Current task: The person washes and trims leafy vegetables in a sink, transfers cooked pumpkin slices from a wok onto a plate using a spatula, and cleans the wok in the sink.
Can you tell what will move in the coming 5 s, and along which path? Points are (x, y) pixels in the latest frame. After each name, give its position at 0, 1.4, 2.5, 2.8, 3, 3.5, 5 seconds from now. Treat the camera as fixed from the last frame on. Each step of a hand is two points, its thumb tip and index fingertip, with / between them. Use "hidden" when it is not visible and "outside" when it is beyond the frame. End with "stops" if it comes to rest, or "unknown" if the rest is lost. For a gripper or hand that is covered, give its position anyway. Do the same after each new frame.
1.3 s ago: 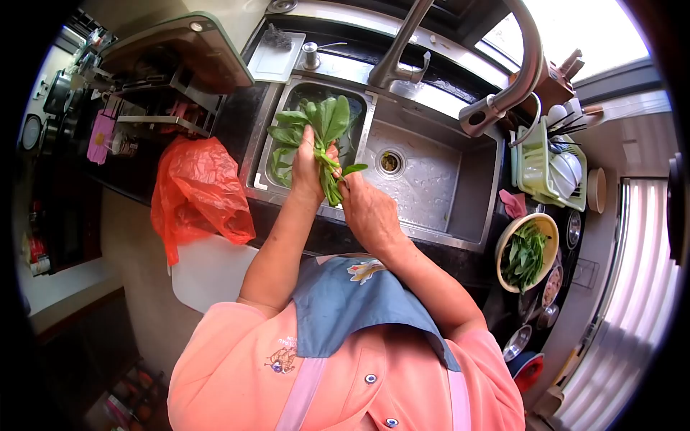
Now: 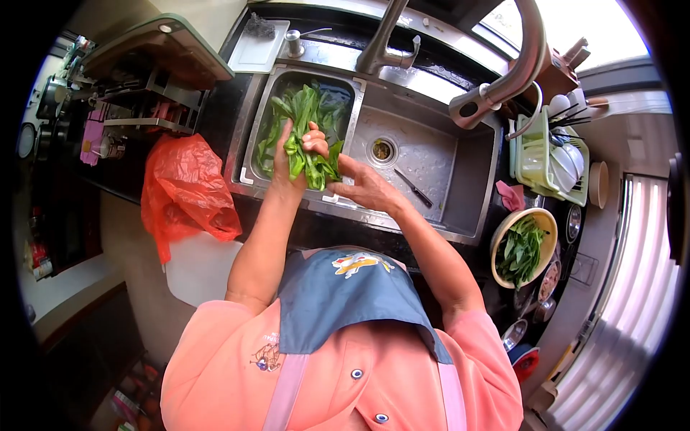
bunch of leafy greens: (309, 151) (394, 170) (353, 120) (356, 127) (344, 139) (378, 154) (365, 117)
left hand: (290, 118)/(309, 124) (317, 120)/(306, 125) (316, 132)/(307, 130) (328, 144)/(326, 146) (338, 161)/(345, 157) (310, 134)/(307, 130) (287, 147)/(284, 152)
right hand: (336, 180)/(330, 162) (376, 181)/(379, 181) (346, 128)/(346, 131) (344, 140)/(345, 138) (334, 159)/(339, 144) (366, 173)/(367, 168) (347, 134)/(349, 126)

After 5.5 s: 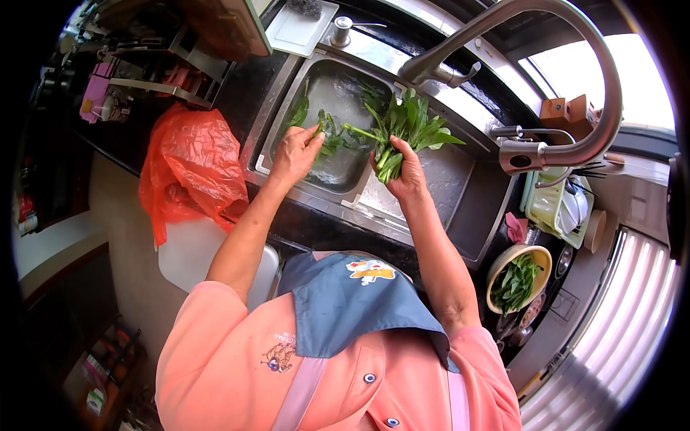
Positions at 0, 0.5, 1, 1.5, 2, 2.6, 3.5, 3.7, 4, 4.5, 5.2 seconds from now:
bunch of leafy greens: (401, 135) (377, 132) (374, 124) (371, 136) (379, 143) (418, 179) (414, 165) (423, 174) (414, 173) (410, 170) (367, 134)
left hand: (320, 135)/(318, 128) (322, 134)/(317, 121) (345, 166)/(346, 151) (328, 141)/(327, 138) (359, 181)/(348, 140) (322, 161)/(313, 157) (315, 138)/(309, 138) (308, 119)/(305, 120) (295, 155)/(297, 157) (321, 86)/(320, 94) (342, 102)/(342, 108)
right hand: (394, 137)/(390, 136) (364, 138)/(360, 139) (360, 143)/(358, 131) (354, 148)/(348, 146) (361, 162)/(359, 150) (404, 191)/(399, 189) (403, 178)/(397, 173) (415, 184)/(407, 179) (402, 189)/(393, 183) (397, 187)/(387, 183) (348, 152)/(349, 142)

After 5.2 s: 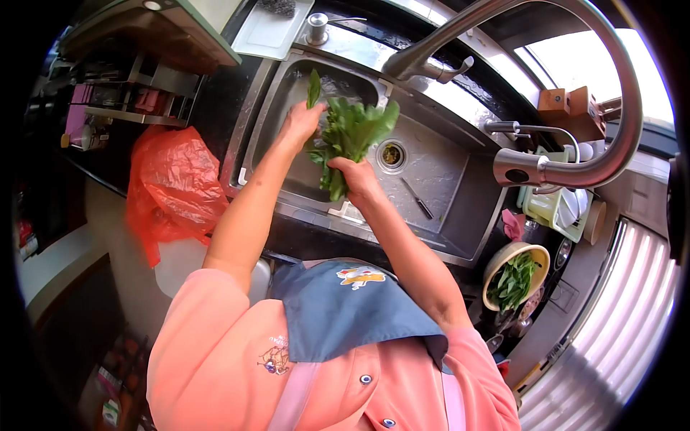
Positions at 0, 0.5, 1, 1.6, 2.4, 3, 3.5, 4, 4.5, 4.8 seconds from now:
bunch of leafy greens: (350, 140) (316, 143) (330, 133) (421, 201) (450, 257) (419, 187) (470, 212) (539, 293) (519, 282) (516, 280)
left hand: (322, 106)/(323, 111) (302, 133)/(316, 136) (326, 145)/(346, 139) (420, 195)/(427, 203) (458, 273)/(490, 218) (423, 204)/(407, 194) (437, 253)/(462, 212) (456, 241)/(467, 215) (397, 219)/(404, 203) (383, 212)/(386, 197)
right hand: (330, 162)/(332, 150) (307, 154)/(303, 153) (325, 167)/(333, 174) (407, 234)/(412, 213) (475, 240)/(475, 238) (442, 222)/(472, 191) (454, 207)/(452, 195) (546, 278)/(546, 268) (530, 267)/(539, 278) (531, 282)/(526, 286)

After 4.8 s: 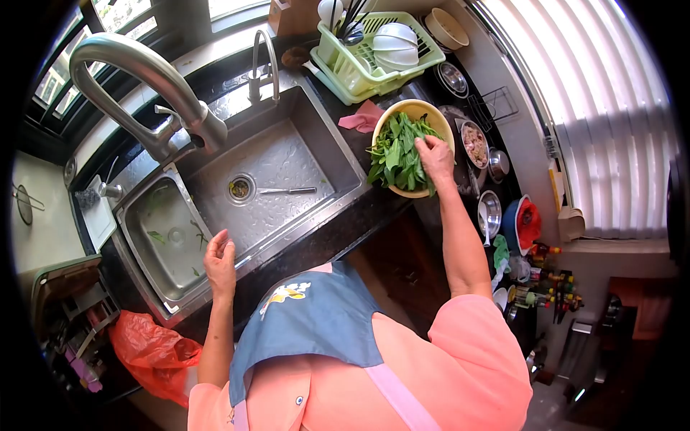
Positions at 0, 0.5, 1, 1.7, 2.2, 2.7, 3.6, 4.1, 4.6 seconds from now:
small black-handled knife: (289, 191) (289, 191) (276, 192) (263, 186) (261, 183) (259, 178) outside hidden hidden
left hand: (230, 243)/(225, 231) (170, 252)/(160, 245) (202, 274)/(203, 274) (192, 230)/(191, 226) (188, 280)/(168, 272) (242, 264)/(201, 247) (195, 281)/(174, 280) stops
right hand: (417, 139)/(422, 144) (360, 130)/(362, 115) (289, 193)/(288, 190) (256, 187)/(254, 180) (192, 257)/(190, 246) (280, 179)/(284, 173) outside (249, 0)/outside (275, 185)/(280, 186)

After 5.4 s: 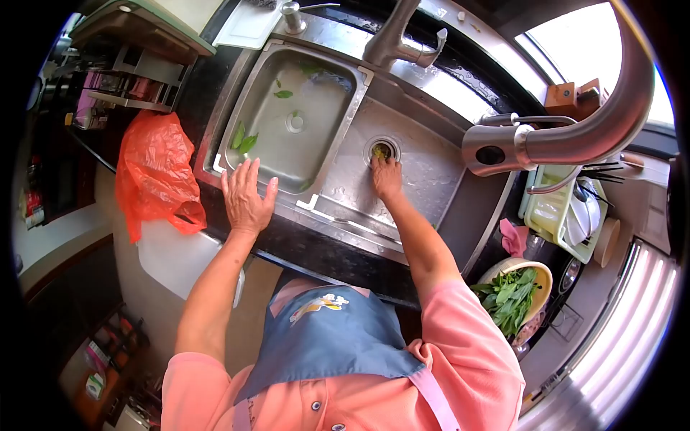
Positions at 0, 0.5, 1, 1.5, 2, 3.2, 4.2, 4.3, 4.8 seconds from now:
round metal drain strainer: (382, 152) (374, 154) (350, 190) (299, 198) (123, 218) (228, 154) (284, 129) (277, 121) (327, 128)
red plastic bag: (157, 172) (157, 172) (157, 172) (169, 162) (128, 181) (144, 176) (151, 175) (150, 175) (164, 172)
left hand: (274, 181)/(255, 160) (272, 182)/(253, 161) (229, 223)/(210, 194) (127, 222)/(121, 225) (74, 229)/(80, 223) (77, 221)/(78, 196) (91, 215)/(91, 194) (91, 215)/(91, 195) (114, 211)/(105, 196)
right hand: (377, 168)/(376, 158) (381, 174)/(373, 165) (351, 215)/(348, 211) (296, 232)/(291, 223) (114, 224)/(113, 217) (219, 143)/(212, 151) (278, 115)/(273, 124) (267, 104)/(260, 117) (332, 125)/(325, 135)

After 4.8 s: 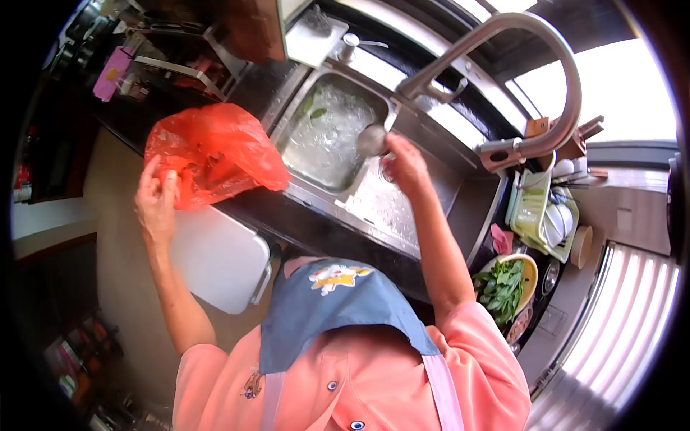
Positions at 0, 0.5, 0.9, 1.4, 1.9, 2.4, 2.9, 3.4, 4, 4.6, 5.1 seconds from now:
round metal drain strainer: (372, 140) (405, 171) (395, 171) (395, 171) (395, 171) (395, 171) (395, 171) (395, 171) hidden hidden hidden
red plastic bag: (215, 154) (216, 159) (216, 159) (216, 159) (218, 150) (208, 147) (193, 158) (183, 163) (203, 159) (211, 146) (219, 143)
loose green leaf scraps: (316, 108) (316, 108) (316, 108) (316, 108) (316, 108) (316, 111) (316, 116) (174, 179) stops
left hand: (171, 172)/(157, 157) (148, 176)/(118, 168) (164, 170)/(135, 160) (182, 179)/(156, 166) (193, 168)/(170, 154) (156, 205)/(140, 201) (155, 195)/(144, 189) (140, 216)/(138, 203) (158, 222)/(152, 206) (174, 149)/(163, 131) (161, 156)/(161, 130)
right hand: (392, 135)/(383, 142) (407, 174)/(409, 176) (435, 199)/(436, 196) (433, 231)/(431, 233) (369, 128)/(370, 126) (312, 84)/(312, 89) (318, 107)/(317, 103) (210, 175)/(203, 170) (204, 107)/(202, 98) (205, 102)/(203, 91) (232, 91)/(230, 84)

